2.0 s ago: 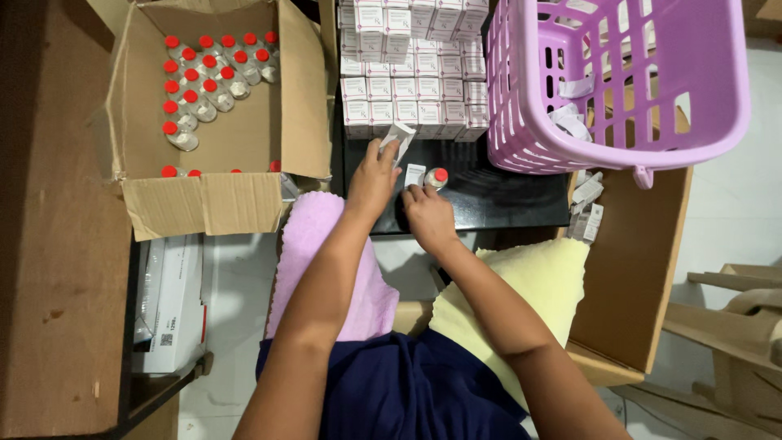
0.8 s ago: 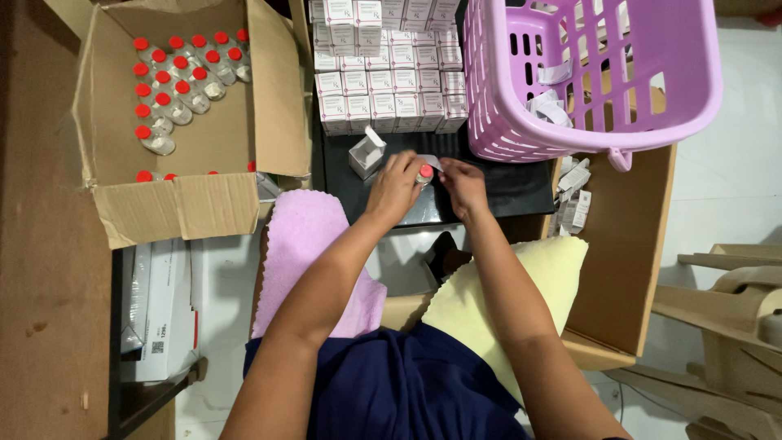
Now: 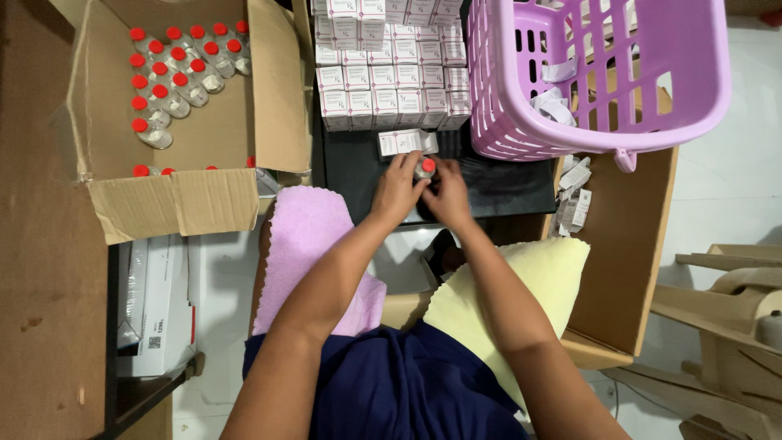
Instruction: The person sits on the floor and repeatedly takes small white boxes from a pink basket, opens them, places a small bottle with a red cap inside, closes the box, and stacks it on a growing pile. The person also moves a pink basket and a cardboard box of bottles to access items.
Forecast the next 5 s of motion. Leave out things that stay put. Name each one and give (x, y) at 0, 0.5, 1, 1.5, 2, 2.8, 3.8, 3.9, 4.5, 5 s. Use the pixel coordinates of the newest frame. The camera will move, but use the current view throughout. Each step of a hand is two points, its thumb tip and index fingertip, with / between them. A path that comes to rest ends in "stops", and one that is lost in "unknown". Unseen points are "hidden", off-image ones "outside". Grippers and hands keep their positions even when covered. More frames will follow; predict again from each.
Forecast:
small white medicine carton: (403, 142) (402, 136) (409, 149) (419, 165) (410, 166) (415, 171) (416, 172) (414, 171) (422, 169) (426, 173)
red-capped glass bottle: (425, 169) (437, 168) (452, 153) (458, 155) (434, 175) stops
folded white paper leaflet: (422, 172) (431, 170) (434, 155) (443, 148) (420, 172) (419, 171) hidden hidden hidden hidden
left hand: (428, 181)/(421, 155) (423, 164)/(418, 146) (403, 167)/(420, 144) (409, 175)/(429, 149) (407, 176)/(422, 148) (409, 184)/(427, 152) (409, 186)/(425, 156) (411, 186)/(421, 154) stops
right hand: (425, 186)/(429, 156) (427, 174)/(442, 156) (434, 164)/(447, 140) (447, 164)/(461, 135) (436, 187)/(432, 156) (429, 187)/(433, 161) (426, 181)/(423, 168) (427, 180)/(422, 166) (437, 191)/(427, 179) (430, 197)/(427, 186)

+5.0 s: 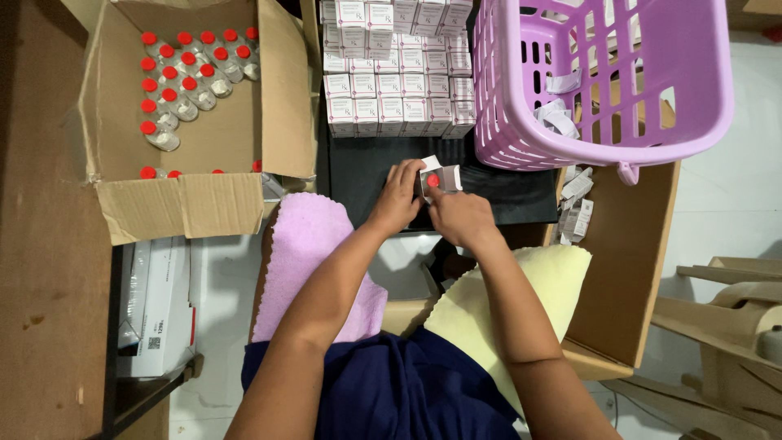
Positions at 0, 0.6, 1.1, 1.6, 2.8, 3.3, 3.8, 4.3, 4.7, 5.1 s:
small white medicine carton: (433, 181) (433, 173) (429, 169) (423, 173) (411, 20) (400, 13) (392, 29) stops
red-capped glass bottle: (160, 136) (160, 136) (160, 136) (160, 136) (160, 136) (160, 136) (160, 136) (160, 136) (160, 136) (165, 102)
left hand: (419, 198)/(423, 165) (431, 190)/(421, 158) (430, 184)/(421, 165) (425, 189)/(414, 164) (420, 51)/(404, 22) (416, 51)/(393, 20) (449, 169)/(435, 147) (452, 207)/(444, 188) (294, 135)/(275, 120) (170, 113)/(173, 115)
right hand: (434, 204)/(431, 193) (460, 168)/(461, 161) (442, 167)/(447, 159) (420, 187)/(424, 175) (443, 166)/(452, 142) (439, 167)/(444, 142) (454, 180)/(458, 170) (530, 200)/(532, 195) (346, 172)/(342, 166) (303, 173)/(296, 167)

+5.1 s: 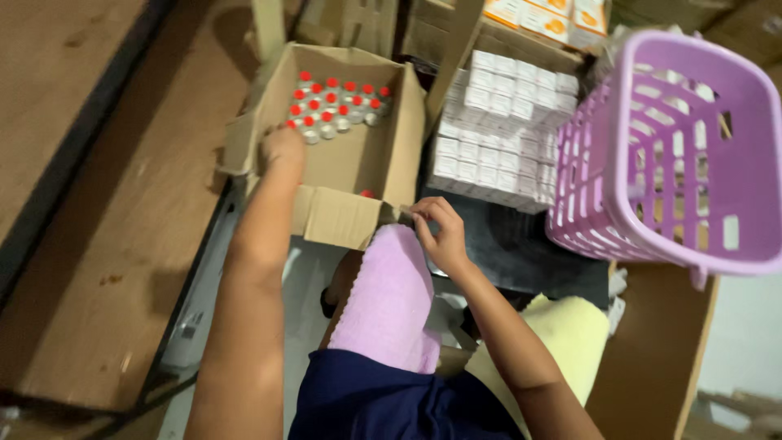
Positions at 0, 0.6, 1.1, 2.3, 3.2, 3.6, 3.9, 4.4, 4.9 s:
red-capped glass bottle: (292, 130) (400, 154) (461, 237) (489, 240) stops
folded white paper leaflet: hidden hidden hidden (570, 198) (526, 261) (497, 252) (512, 259) (518, 263) (518, 263)
small white medicine carton: hidden hidden hidden hidden hidden (606, 403) (606, 403) (606, 403) (578, 392)
pink plastic basket: (666, 156) (666, 156) (666, 156) (688, 207) (687, 219) (687, 219) (679, 213) (660, 203) (617, 201)
left hand: (291, 139)/(291, 141) (386, 166)/(387, 151) (464, 226)/(465, 221) (572, 301)/(581, 293) (544, 225)/(552, 200) (530, 234)/(537, 208) (617, 246)/(642, 214) (617, 240)/(622, 216) (607, 278)/(623, 263)
right hand: (416, 215)/(413, 209) (484, 236)/(486, 229) (477, 245)/(486, 227) (561, 204)/(574, 207) (521, 265)/(527, 263) (494, 260)/(499, 252) (510, 261)/(514, 248) (527, 267)/(534, 259) (599, 284)/(601, 279)

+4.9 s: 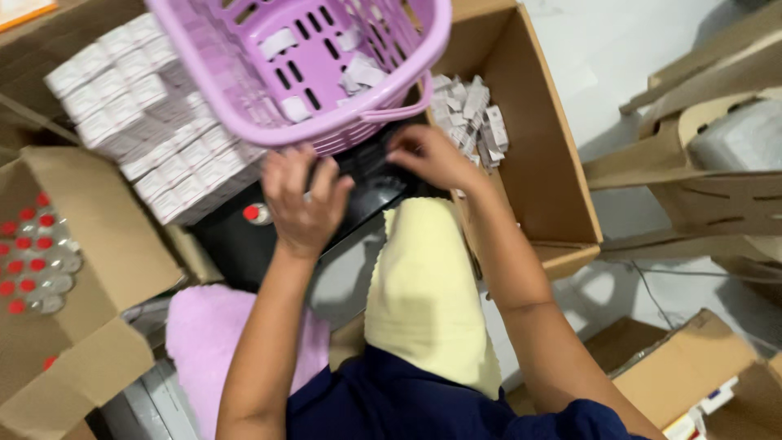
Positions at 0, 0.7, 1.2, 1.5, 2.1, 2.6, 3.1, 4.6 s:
small white medicine carton: (499, 226) (505, 216) (492, 155) (576, 66) (303, 186) (290, 196) (288, 222) (260, 226)
left hand: (349, 174)/(330, 159) (469, 143)/(471, 125) (468, 134)/(469, 116) (466, 142)/(469, 122) (284, 221)/(281, 210) (276, 230)/(243, 200) (302, 235)/(260, 203) (287, 230)/(231, 212)
right hand: (390, 159)/(393, 150) (499, 206)/(501, 197) (485, 170)/(490, 157) (547, 89)/(575, 74) (312, 209)/(331, 144) (317, 193)/(301, 173) (323, 209)/(311, 189) (273, 216)/(266, 206)

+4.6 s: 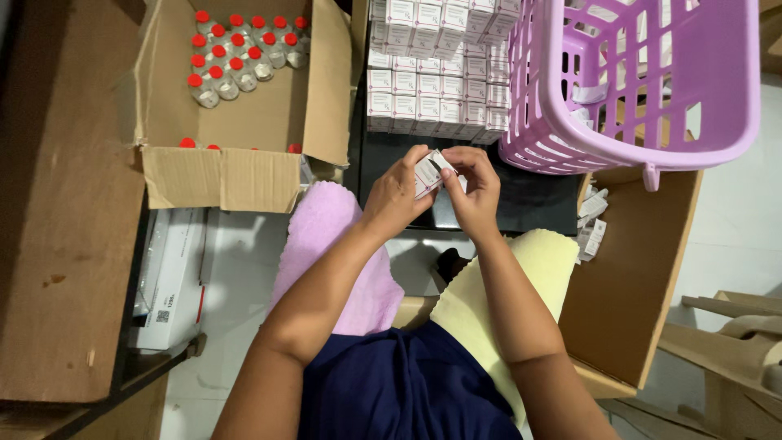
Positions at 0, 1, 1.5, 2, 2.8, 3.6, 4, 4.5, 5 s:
red-capped glass bottle: (432, 169) (432, 169) (432, 169) (432, 169) (432, 169) (445, 180) (452, 186) stops
small white medicine carton: (433, 172) (445, 175) (452, 180) (469, 168) (411, 149) (419, 139) (417, 145) stops
left hand: (435, 189)/(422, 145) (447, 197)/(438, 142) (456, 206)/(448, 139) (451, 220)/(442, 136) (424, 179)/(398, 132) (431, 174)/(436, 166) (433, 186)/(455, 173) (434, 193)/(457, 183) (447, 190)/(458, 176)
right hand: (444, 172)/(447, 161) (449, 190)/(448, 172) (453, 188)/(460, 181) (489, 161)/(473, 159) (464, 190)/(465, 174) (472, 186)/(476, 175) (464, 181)/(467, 173) (460, 187)/(457, 179) (441, 202)/(454, 177)

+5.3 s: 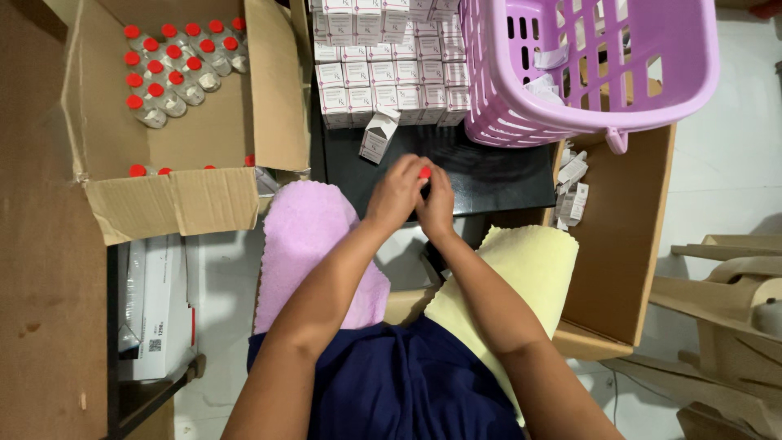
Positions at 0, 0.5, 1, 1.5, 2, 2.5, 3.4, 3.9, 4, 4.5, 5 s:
red-capped glass bottle: (423, 177) (425, 168) (458, 145) (435, 171) (438, 174) (437, 174) (428, 174) (425, 174) (426, 174) (418, 171) (416, 168)
folded white paper leaflet: (418, 174) (413, 173) (441, 144) (423, 170) (425, 174) (425, 174) hidden hidden hidden hidden hidden
small white medicine carton: (379, 136) (386, 134) (428, 162) (420, 166) (421, 170) (421, 171) (423, 172) (425, 172) (425, 173) (417, 169) (416, 165)
left hand: (425, 181)/(427, 164) (390, 151)/(373, 125) (408, 179)/(422, 151) (400, 175)/(419, 148) (410, 188)/(422, 156) (410, 185)/(421, 154) (410, 187)/(421, 155) (407, 186)/(421, 155) (408, 186)/(423, 156) (400, 185)/(418, 152) (407, 186)/(414, 151)
right hand: (416, 187)/(425, 160) (410, 179)/(425, 152) (439, 154)/(455, 126) (431, 184)/(432, 152) (431, 191)/(433, 160) (429, 191)/(436, 160) (430, 183)/(429, 163) (431, 183)/(423, 167) (432, 185)/(423, 168) (422, 192)/(412, 180) (408, 191)/(408, 179)

